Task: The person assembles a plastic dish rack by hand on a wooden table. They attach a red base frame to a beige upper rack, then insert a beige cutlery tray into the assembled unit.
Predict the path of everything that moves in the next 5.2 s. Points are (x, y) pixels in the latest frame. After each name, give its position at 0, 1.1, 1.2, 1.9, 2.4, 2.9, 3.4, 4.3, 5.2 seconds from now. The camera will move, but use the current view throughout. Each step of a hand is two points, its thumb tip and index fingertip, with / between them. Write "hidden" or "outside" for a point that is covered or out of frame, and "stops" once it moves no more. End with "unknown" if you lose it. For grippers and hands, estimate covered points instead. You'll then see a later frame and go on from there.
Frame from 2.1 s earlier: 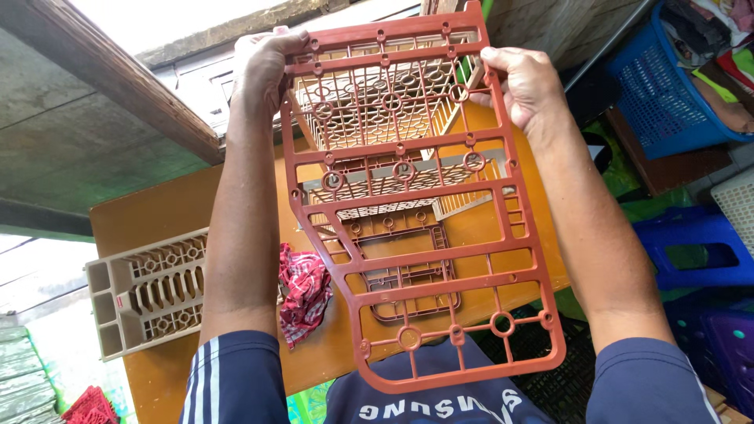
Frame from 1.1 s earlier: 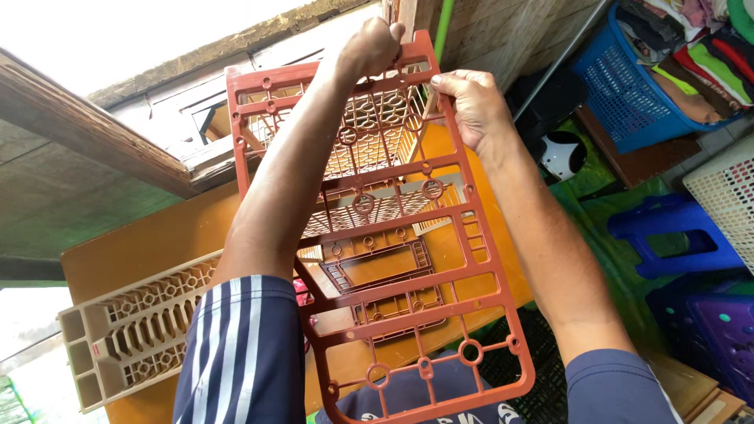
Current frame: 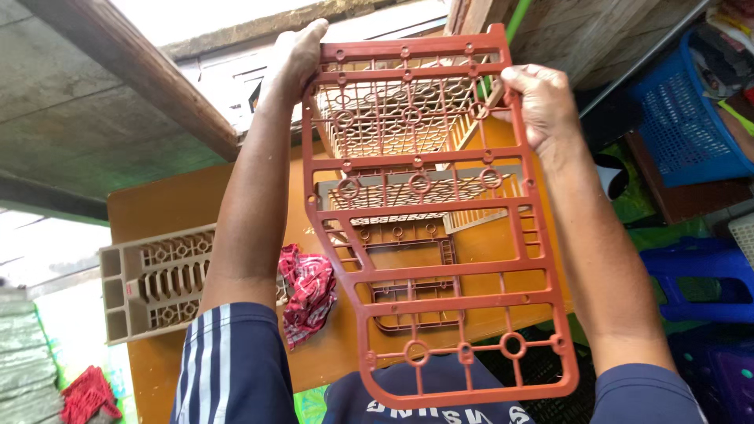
red plastic lattice frame: (426, 218) (433, 210) (430, 209) (423, 202) (418, 201) (414, 200) (409, 208) (411, 212) (412, 203)
beige lattice rack with two shelves: (406, 147) (407, 150) (408, 149) (410, 149) (397, 157) (390, 153) (383, 158) (383, 164) (396, 156)
left hand: (321, 27)/(324, 49) (302, 79)/(309, 95) (305, 77)/(319, 91) (296, 78)/(305, 83) (307, 186)/(295, 147) (314, 197)/(310, 152) (318, 177)/(324, 150) (281, 160)/(299, 136) (294, 181)/(281, 128)
right hand: (509, 71)/(504, 74) (510, 64)/(503, 69) (510, 64)/(502, 70) (511, 63)/(499, 71) (501, 61)/(490, 70) (491, 69)/(496, 63) (384, 166)/(382, 137) (372, 161)/(362, 150) (503, 174)/(510, 136)

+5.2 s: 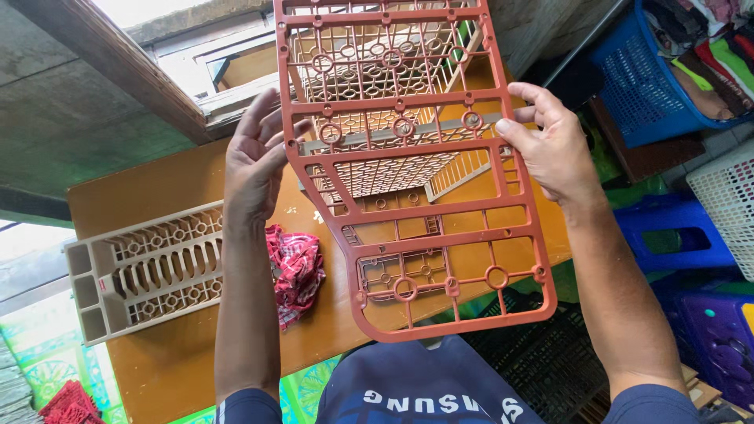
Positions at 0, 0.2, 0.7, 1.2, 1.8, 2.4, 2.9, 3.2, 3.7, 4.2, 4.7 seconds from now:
red plastic lattice frame: (410, 163) (408, 157) (409, 156) (404, 162) (404, 166) (416, 168) (421, 171) (421, 175) (416, 173) (422, 174) (420, 180)
left hand: (290, 144)/(271, 91) (281, 128)/(277, 84) (407, 129)/(418, 108) (421, 105)/(414, 105) (422, 109)/(414, 108) (296, 76)/(275, 53) (319, 117)/(328, 122) (322, 123)/(328, 130) (321, 119)/(328, 124) (306, 98)/(318, 105) (278, 2)/(298, 19)
right hand: (500, 123)/(504, 85) (489, 124)/(490, 85) (481, 109)/(487, 81) (482, 115)/(479, 100) (479, 95)/(473, 100) (481, 95)/(476, 98) (480, 94)/(475, 97) (481, 97)/(476, 97) (362, 12)/outside (323, 60)/(328, 20) (321, 64)/(325, 26)

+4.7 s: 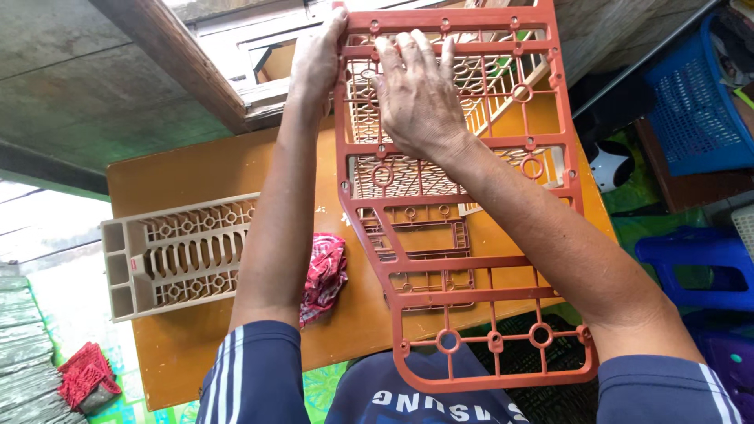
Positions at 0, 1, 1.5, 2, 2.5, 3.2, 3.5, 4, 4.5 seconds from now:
left hand: (341, 11)/(356, 29) (336, 9)/(349, 34) (455, 127)/(434, 138) (458, 146)/(432, 151) (381, 108)/(374, 81) (345, 132)/(363, 143) (338, 124)/(363, 137) (350, 128)/(366, 142) (375, 145)/(381, 151)
right hand: (377, 77)/(386, 39) (558, 124)/(544, 129) (549, 125)/(537, 126) (548, 130)/(539, 136) (551, 125)/(537, 129) (549, 125)/(538, 127) (535, 116)/(545, 96) (409, 137)/(422, 126) (401, 145)/(400, 149)

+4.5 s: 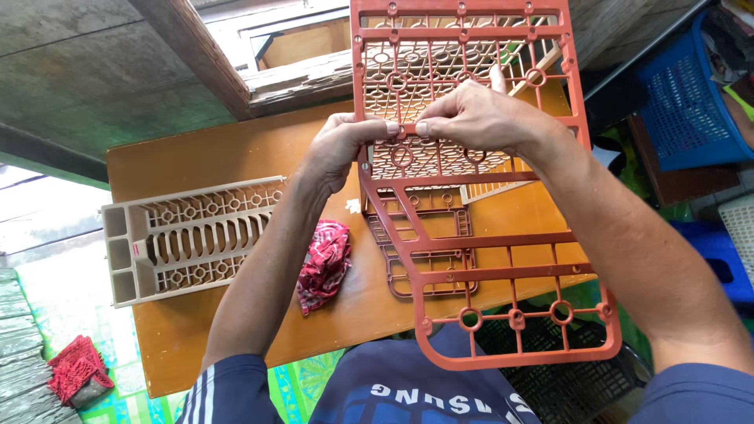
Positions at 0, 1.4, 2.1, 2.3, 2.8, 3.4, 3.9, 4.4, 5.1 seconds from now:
beige lattice rack with two shelves: (459, 120) (468, 115) (479, 113) (479, 108) (472, 112) (462, 115) stops
left hand: (393, 127)/(398, 134) (392, 119)/(395, 112) (480, 120)/(456, 132) (481, 123)/(471, 133) (472, 109)/(471, 111) (377, 117)/(380, 132) (379, 113)/(379, 121) (362, 8)/(371, 26) (367, 11)/(379, 41)
right hand: (419, 128)/(417, 133) (507, 108)/(505, 93) (496, 125)/(489, 120) (495, 126)/(488, 127) (491, 129)/(487, 128) (489, 129)/(485, 129) (440, 119)/(447, 101) (428, 133)/(435, 123) (430, 137)/(436, 129)

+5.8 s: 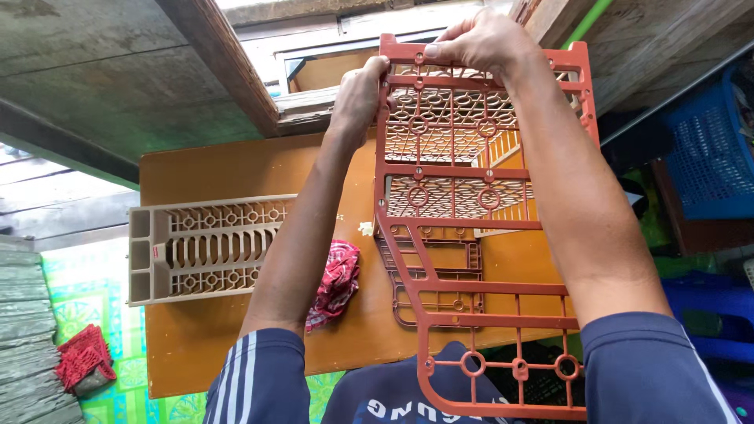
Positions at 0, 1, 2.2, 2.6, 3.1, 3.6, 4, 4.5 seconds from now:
red plastic lattice frame: (492, 226) (494, 233) (497, 238) (486, 233) (483, 235) (478, 231) stops
left hand: (382, 56)/(394, 86) (404, 59)/(400, 89) (406, 61)/(395, 88) (405, 54)/(398, 83) (407, 52)/(402, 83) (405, 45)/(408, 69) (405, 44)/(406, 63) (403, 43)/(389, 77)
right hand: (426, 57)/(429, 51) (422, 71)/(423, 68) (418, 71)/(426, 64) (488, 53)/(487, 60) (492, 63)/(494, 63) (558, 14)/(547, 15) (559, 50)/(544, 64) (555, 51)/(544, 64)

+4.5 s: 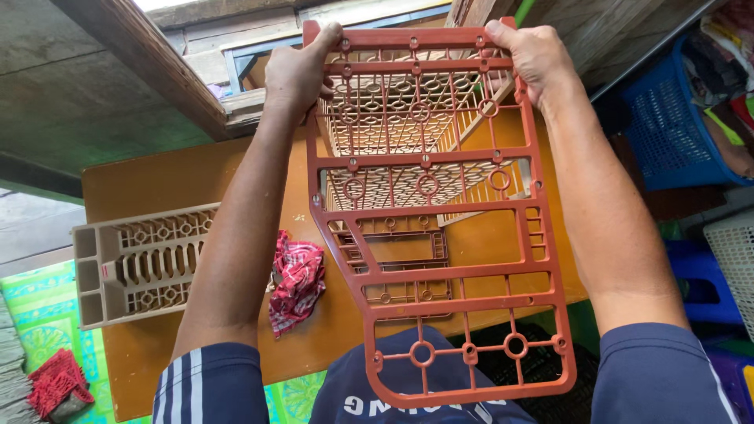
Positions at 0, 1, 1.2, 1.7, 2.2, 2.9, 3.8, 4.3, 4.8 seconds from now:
beige lattice rack with two shelves: (418, 147) (411, 143) (416, 141) (416, 139) (417, 140) (413, 139) (409, 145) (402, 145) (399, 141)
left hand: (331, 26)/(325, 64) (308, 142)/(314, 158) (313, 149)/(316, 167) (409, 145)/(401, 130) (484, 158)/(459, 155) (482, 160)/(447, 150) (326, 151)/(324, 164) (326, 148)/(321, 166) (324, 148)/(315, 169)
right hand: (491, 24)/(483, 39) (503, 147)/(494, 143) (506, 149)/(499, 141) (508, 148)/(503, 140) (506, 150)/(501, 144) (502, 152)/(499, 144) (501, 146)/(497, 137) (367, 156)/(376, 146) (357, 163)/(370, 164)

